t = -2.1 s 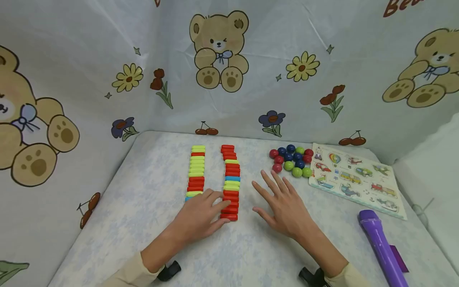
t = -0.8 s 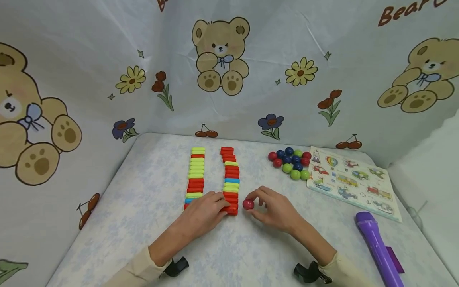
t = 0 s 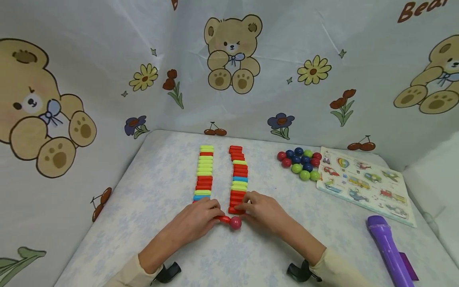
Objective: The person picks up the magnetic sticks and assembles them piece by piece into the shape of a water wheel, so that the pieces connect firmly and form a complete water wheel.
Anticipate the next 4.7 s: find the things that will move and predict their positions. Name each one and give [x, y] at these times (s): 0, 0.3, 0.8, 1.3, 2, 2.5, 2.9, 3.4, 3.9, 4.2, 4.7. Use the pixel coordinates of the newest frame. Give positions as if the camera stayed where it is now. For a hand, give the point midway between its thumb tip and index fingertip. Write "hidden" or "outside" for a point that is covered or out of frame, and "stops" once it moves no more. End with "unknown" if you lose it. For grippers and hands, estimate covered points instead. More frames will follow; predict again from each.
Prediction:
red magnetic ball: [235, 222] [234, 230] [235, 233] [235, 236] [236, 235] [241, 230] [240, 231] [240, 232] [241, 229] stops
red magnetic stick: [224, 219] [224, 224] [225, 227] hidden hidden hidden hidden hidden [227, 243] stops
red magnetic stick: [236, 210] [239, 217] [237, 221] [235, 222] [233, 217] [234, 213] [231, 210] hidden hidden hidden hidden
red magnetic stick: [235, 205] [235, 205] [235, 205] [235, 205] [244, 211] [245, 219] [244, 217] [238, 215] [235, 213] [235, 212] [231, 207]
red magnetic stick: [237, 199] [237, 199] [237, 199] [237, 199] [237, 199] [237, 199] [237, 199] [241, 201] [249, 208] [246, 212] [243, 216]
left hand: [224, 223] [224, 227] [225, 229] [237, 242] [239, 240] [244, 236] [243, 235] [243, 237] [244, 234] stops
right hand: [241, 215] [244, 220] [241, 222] [239, 218] [248, 213] [250, 219] [247, 213] [247, 206] [253, 209] [250, 213] [248, 216]

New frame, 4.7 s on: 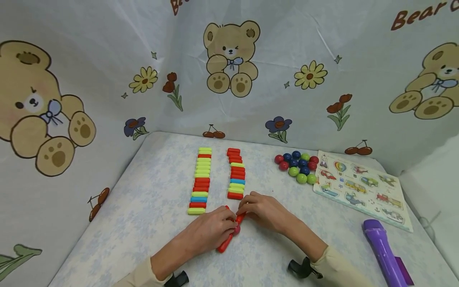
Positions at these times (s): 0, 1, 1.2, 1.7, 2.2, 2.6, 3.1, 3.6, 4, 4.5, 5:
red magnetic ball: [237, 229] [237, 229] [237, 228] [237, 225] [238, 225] [237, 225] [237, 224] [237, 219] [242, 215] stops
red magnetic stick: [225, 243] [230, 246] [232, 244] [234, 241] [236, 241] [239, 241] [243, 238] [243, 232] [248, 228] [246, 229] [242, 230]
red magnetic stick: hidden hidden hidden hidden hidden hidden [224, 239] [225, 233] [230, 228] [233, 223] hidden
red magnetic stick: [240, 218] [236, 212] [235, 212] [234, 209] [233, 209] [229, 207] hidden hidden hidden hidden [236, 196]
red magnetic stick: [235, 196] [243, 200] [245, 202] [246, 210] [243, 215] [241, 212] [237, 209] [237, 204] [243, 201] [245, 201] [248, 203]
yellow-green magnetic stick: [236, 191] [236, 191] [236, 191] [236, 191] [236, 191] [234, 191] [243, 197] [253, 205] [252, 211] [254, 212] [255, 214]
left hand: [239, 232] [239, 233] [239, 232] [239, 229] [239, 229] [241, 230] [240, 228] [240, 222] [245, 219] stops
right hand: [244, 218] [246, 204] [249, 206] [250, 213] [247, 217] [245, 203] [249, 202] [257, 209] [256, 214] [267, 196] [303, 181]

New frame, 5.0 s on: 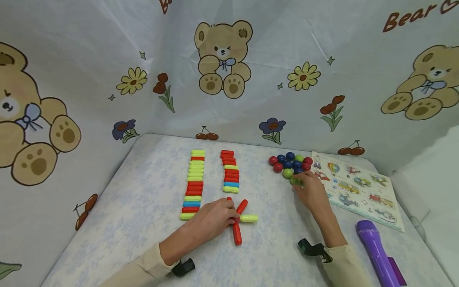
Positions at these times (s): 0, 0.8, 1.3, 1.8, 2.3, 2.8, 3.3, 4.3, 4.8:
red magnetic ball: [236, 218] [236, 219] [236, 220] [236, 222] [237, 224] [238, 226] [239, 229] [241, 232] [243, 231]
red magnetic stick: [237, 234] [235, 235] [237, 235] [240, 235] [244, 237] [247, 238] [251, 237] [254, 237] [256, 232]
red magnetic stick: hidden hidden hidden [223, 232] [226, 237] [228, 240] [234, 246] [241, 249] [246, 248]
red magnetic stick: [242, 206] [243, 208] [243, 208] [240, 206] [239, 208] [237, 209] [233, 207] hidden hidden
green magnetic ball: [295, 180] [256, 196] [251, 198] [244, 195] [241, 196] [237, 197] [230, 201] [227, 203] [223, 205]
green magnetic ball: [288, 173] [288, 173] [288, 173] [287, 177] [286, 181] [268, 195] [257, 207] [249, 205] [246, 202]
left hand: [239, 225] [240, 225] [239, 227] [239, 227] [240, 228] [240, 230] [242, 235] [244, 234] [245, 233]
right hand: [297, 183] [261, 197] [254, 199] [283, 178] [288, 180] [272, 197] [260, 208] [272, 190] [306, 181]

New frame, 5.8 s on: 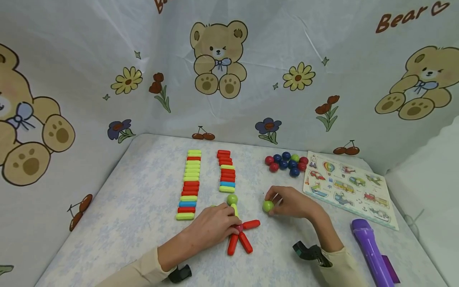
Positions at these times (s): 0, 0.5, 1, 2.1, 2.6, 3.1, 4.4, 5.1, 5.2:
red magnetic stick: [251, 225] [250, 223] [247, 216] [241, 213] [241, 214] [240, 213] [230, 206] stops
red magnetic stick: [245, 243] [246, 242] [250, 238] [253, 234] [254, 234] [254, 234] [250, 224] [249, 219] [248, 218]
red magnetic stick: [232, 245] [233, 245] [239, 245] [244, 244] [247, 245] [247, 245] [249, 236] stops
red magnetic stick: hidden hidden [226, 239] [231, 242] [234, 246] [234, 247] [238, 243] stops
green magnetic ball: [232, 199] [230, 199] [224, 201] [222, 203] [218, 207] [218, 207] hidden hidden hidden
green magnetic ball: [268, 206] [263, 217] [256, 207] [245, 200] [241, 201] [240, 201] [227, 199] stops
red magnetic ball: [274, 167] [274, 167] [274, 167] hidden [274, 169] [271, 177] [265, 220] [261, 213] [260, 210]
right hand: [271, 208] [265, 220] [260, 208] [270, 174] [278, 171] [272, 178] [266, 224] [257, 221] [256, 219]

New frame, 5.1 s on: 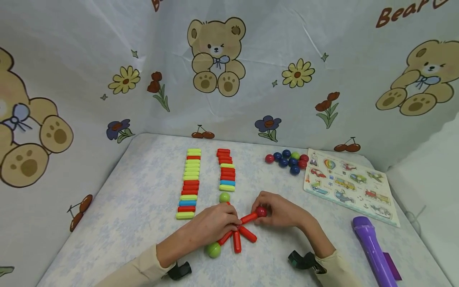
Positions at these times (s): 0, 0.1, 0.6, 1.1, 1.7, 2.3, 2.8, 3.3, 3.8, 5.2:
red magnetic stick: [228, 204] [228, 204] hidden hidden hidden hidden hidden hidden hidden [222, 236]
red magnetic stick: [249, 218] [248, 217] [243, 212] [241, 213] [236, 209] [232, 206] [232, 205] [230, 206] [229, 205] hidden
red magnetic stick: [247, 234] [247, 234] [250, 233] [250, 231] [250, 225] [247, 220] [246, 218] [242, 212] [241, 211] [227, 204]
red magnetic stick: [237, 242] [237, 242] [242, 243] [243, 243] [246, 238] [246, 233] [246, 232] [248, 232] [248, 233] [247, 220]
red magnetic stick: [225, 238] [225, 238] [229, 242] [231, 242] [235, 243] [236, 239] [236, 239] [239, 240] [239, 241] [248, 232]
yellow-green magnetic stick: hidden hidden hidden hidden hidden hidden hidden [223, 234] [223, 236] [232, 241]
green magnetic ball: [214, 250] [214, 250] [222, 258] [225, 261] [235, 262] [238, 258] [238, 258] [243, 259] [245, 259] [262, 241]
green magnetic ball: hidden hidden hidden hidden hidden hidden hidden [209, 246] [209, 248] [231, 260]
green magnetic ball: [224, 198] [224, 198] [219, 203] [216, 204] hidden hidden hidden hidden hidden [208, 247]
red magnetic ball: [261, 211] [260, 209] [248, 201] [245, 201] [236, 197] [230, 195] [230, 195] [227, 197] [226, 197] [209, 205]
dark blue magnetic ball: [295, 170] [295, 170] [295, 170] [295, 170] [289, 180] [263, 210] [259, 210] [249, 201] [246, 200] [225, 197]
dark blue magnetic ball: [283, 163] [283, 163] [283, 163] [283, 163] [283, 163] [283, 163] [283, 163] [283, 163] [283, 163] [266, 201]
right hand: [257, 219] [256, 217] [249, 205] [271, 180] [287, 179] [263, 215] [255, 219] [249, 205] [260, 184] [266, 204]

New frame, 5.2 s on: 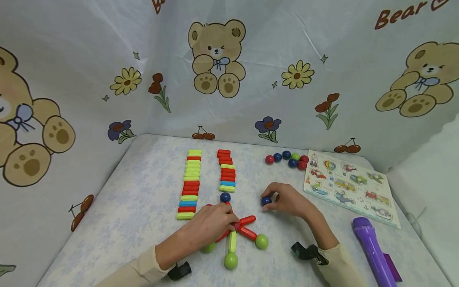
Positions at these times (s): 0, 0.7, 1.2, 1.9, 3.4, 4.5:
red magnetic stick: [227, 204] [225, 203] [227, 202] [231, 213] stops
dark blue magnetic ball: [266, 202] [256, 209] [252, 203] [251, 204] [254, 207] [258, 211]
yellow-green magnetic stick: [186, 216] [186, 216] [186, 216] [186, 215] [241, 202] [244, 206]
left hand: [239, 229] [238, 229] [240, 228] [191, 222] [243, 205] [193, 214]
right hand: [266, 205] [252, 217] [249, 209] [253, 207] [255, 210] [259, 215]

